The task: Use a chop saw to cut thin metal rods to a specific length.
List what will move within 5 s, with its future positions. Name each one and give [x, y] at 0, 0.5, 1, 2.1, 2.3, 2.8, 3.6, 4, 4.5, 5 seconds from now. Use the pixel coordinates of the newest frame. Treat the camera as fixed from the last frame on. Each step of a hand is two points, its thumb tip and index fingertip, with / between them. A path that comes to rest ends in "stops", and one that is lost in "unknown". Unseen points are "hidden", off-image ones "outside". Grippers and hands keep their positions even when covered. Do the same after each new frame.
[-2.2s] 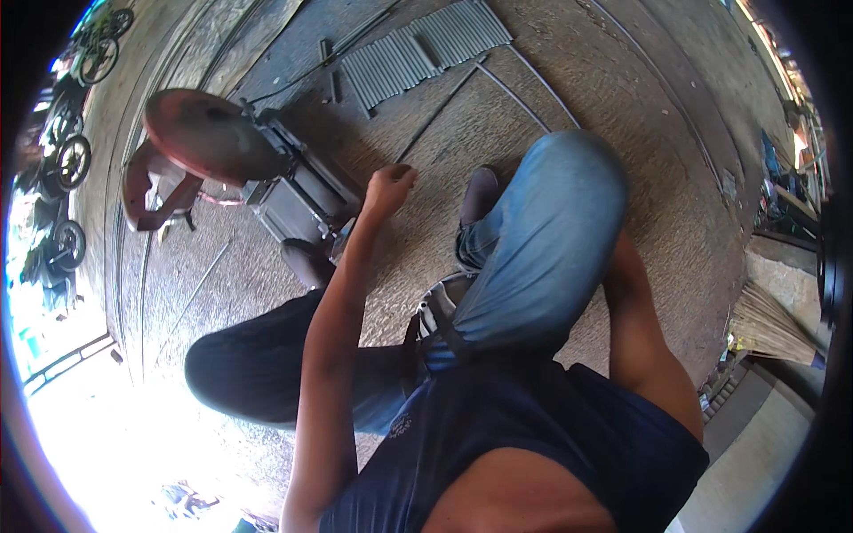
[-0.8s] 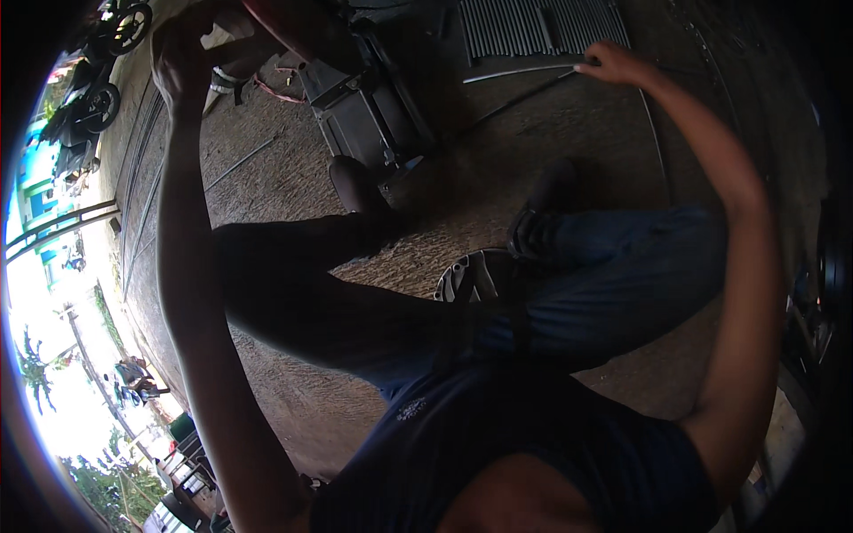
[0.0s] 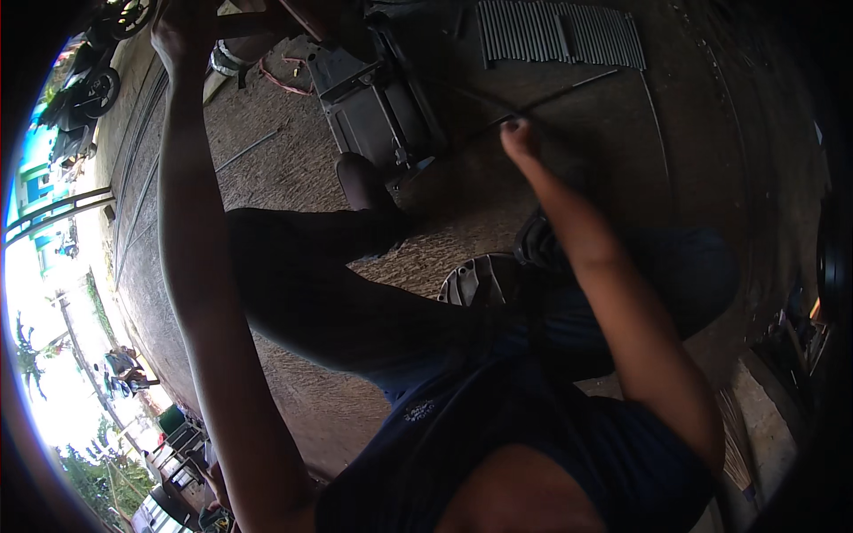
thin metal rod: [504, 111] [521, 126] [521, 126] [521, 126] [521, 126] [521, 126] [514, 122] [512, 122] [487, 92] [483, 94]
chop saw vise crank handle: [416, 169] [414, 172] [429, 169] [437, 168] [440, 166] [416, 173] stops
left hand: outside outside outside outside outside outside outside [188, 56]/[184, 51] [343, 115]/[341, 107] [347, 103]/[346, 97]
right hand: [501, 128]/[508, 130] [403, 173]/[414, 168] [440, 158]/[435, 168] [445, 156]/[434, 163] [450, 147]/[446, 153] [444, 157]/[436, 163] [496, 123]/[505, 112] [503, 123]/[507, 112] [489, 97]/[488, 87] [487, 98]/[484, 88]

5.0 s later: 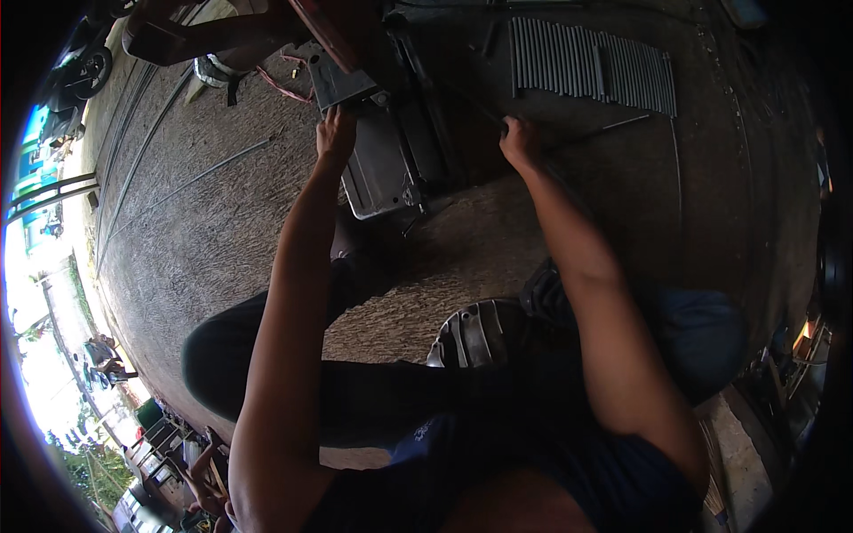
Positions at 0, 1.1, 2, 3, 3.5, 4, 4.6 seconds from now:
thin metal rod: [505, 124] [502, 124] [548, 78] [577, 118] [579, 123] [571, 121] [502, 92]
left hand: [351, 118]/[351, 110] [333, 142]/[329, 138] [357, 186]/[356, 193] [373, 183]/[377, 187] [376, 178]/[376, 183] [380, 172]/[378, 176] [395, 145]/[394, 140]
right hand: [507, 128]/[506, 116] [507, 129]/[507, 119] [600, 78]/[594, 73] [586, 112]/[582, 109] [589, 118]/[584, 116] [590, 119]/[583, 117] [530, 85]/[525, 81]

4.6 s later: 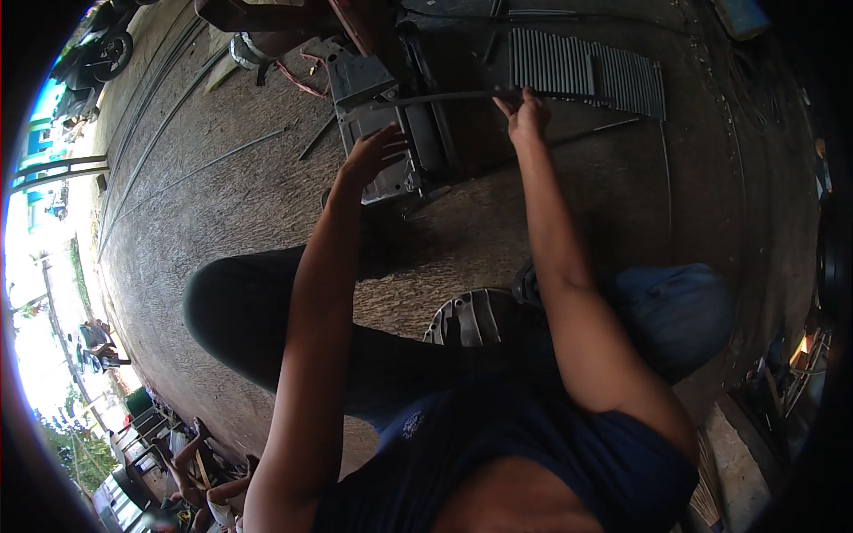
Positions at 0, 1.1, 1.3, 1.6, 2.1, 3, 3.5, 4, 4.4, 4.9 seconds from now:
thin metal rod: [498, 93] [433, 71] [437, 75] [437, 83] [422, 90] stops
thin metal rod: [668, 179] [668, 179] [668, 179] [668, 179] [668, 179] [668, 179] [656, 187] [648, 196] [650, 178] [567, 93]
left hand: [401, 136]/[400, 134] [336, 105]/[342, 103] [345, 108]/[351, 110] [361, 118]/[361, 121] [371, 119]/[361, 117] [388, 128]/[369, 119] [389, 139]/[375, 131] [391, 143]/[381, 135] [391, 141]/[381, 135] [373, 148]/[374, 147]
right hand: [525, 88]/[521, 85] [447, 59]/[443, 60] [451, 63]/[451, 62] [459, 71]/[459, 71] [442, 81]/[445, 86] [598, 124]/[601, 125] [656, 207]/[661, 208] [639, 199]/[653, 196] [656, 154]/[658, 155] [591, 92]/[589, 91]

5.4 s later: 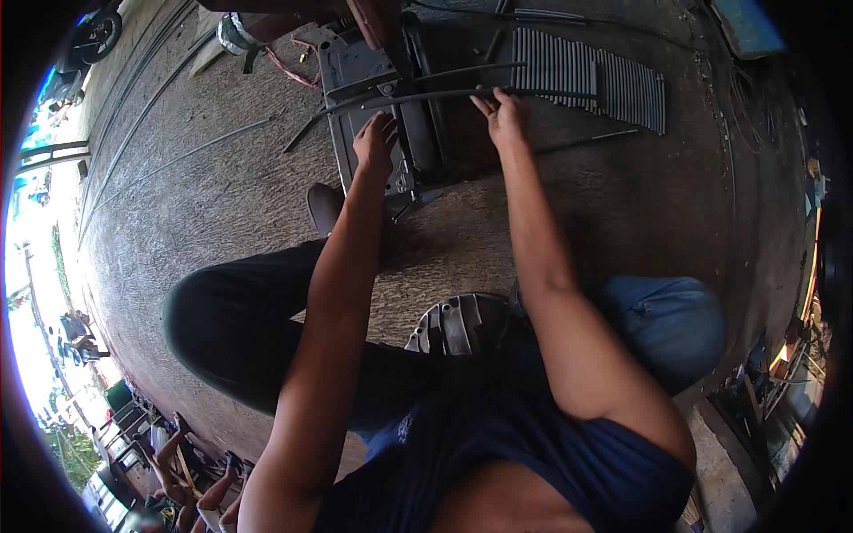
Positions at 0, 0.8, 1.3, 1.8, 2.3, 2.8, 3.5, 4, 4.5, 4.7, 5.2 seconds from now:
thin metal rod: [480, 92] [431, 79] [421, 73] [418, 66] [421, 79] stops
left hand: [379, 113]/[382, 112] [341, 103]/[347, 100] [331, 97]/[337, 96] [337, 96]/[341, 97] [343, 102]/[346, 110] [328, 111]/[332, 113] [326, 108]/[334, 111] [324, 105]/[322, 114] [315, 105]/[326, 122] [316, 114]/[325, 126] [339, 118]/[339, 126]
right hand: [494, 90]/[499, 86] [471, 70]/[459, 73] [460, 63]/[458, 64] [452, 55]/[457, 53] [461, 66]/[463, 67] [461, 69]/[467, 69] [470, 67]/[504, 67] [495, 66]/[522, 65] [637, 96]/[645, 92] [587, 143]/[599, 146] [516, 171]/[546, 160]

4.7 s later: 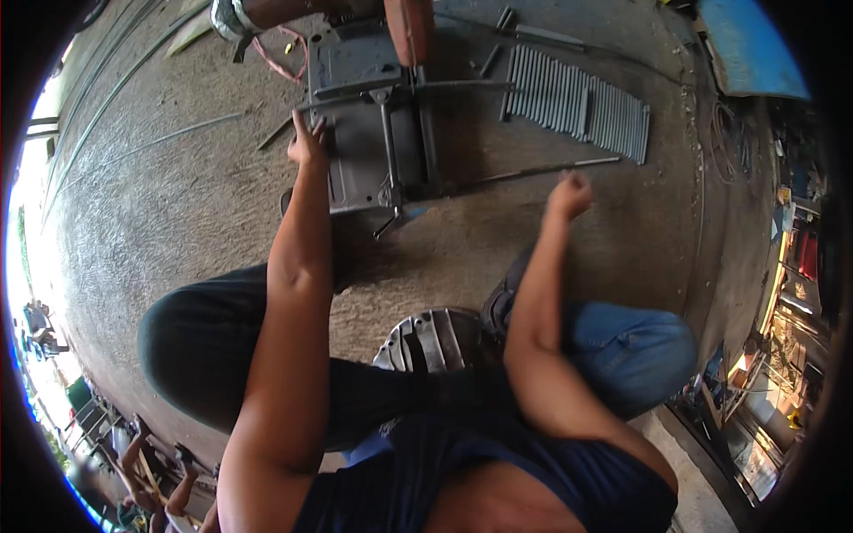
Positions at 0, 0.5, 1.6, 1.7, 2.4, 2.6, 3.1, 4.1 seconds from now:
left hand: [297, 112]/[304, 125] [321, 119]/[318, 127] [322, 121]/[319, 127] [323, 120]/[319, 126] [314, 102]/[316, 104] stops
right hand: [572, 170]/[583, 173] [495, 189]/[526, 180] [482, 145]/[483, 135] [479, 144]/[480, 135] [462, 82]/[458, 85] [458, 79]/[456, 84] stops

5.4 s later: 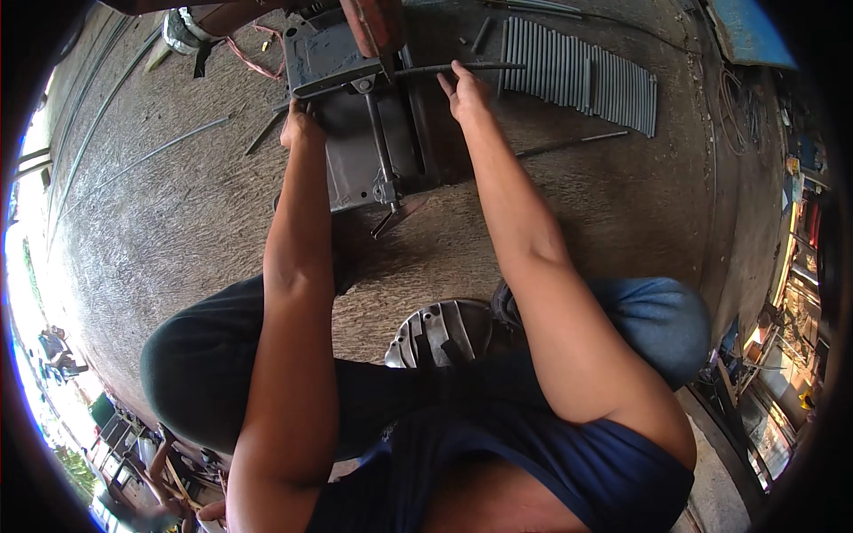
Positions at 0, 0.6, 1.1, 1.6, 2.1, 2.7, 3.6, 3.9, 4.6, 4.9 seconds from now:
thin metal rod: [388, 76] [380, 79] [369, 80] [374, 78] [372, 78] [369, 79] [331, 94] stops
thin metal rod: [408, 72] [389, 76] [378, 76] [380, 76] [378, 76] [374, 76] [336, 91] stops
left hand: [292, 97]/[298, 99] [286, 98]/[294, 120] [297, 97]/[282, 97] [302, 105]/[298, 98] [295, 107]/[292, 101] [296, 108]/[295, 104] [251, 131]/[252, 126] [250, 133]/[251, 127] [243, 134]/[245, 128] unknown
right hand: [451, 62]/[456, 61] [431, 65]/[435, 70] [418, 66]/[424, 75] [417, 64]/[418, 74] [423, 63]/[425, 73] [418, 70]/[421, 72] [424, 101]/[427, 95] [420, 103]/[427, 96] unknown

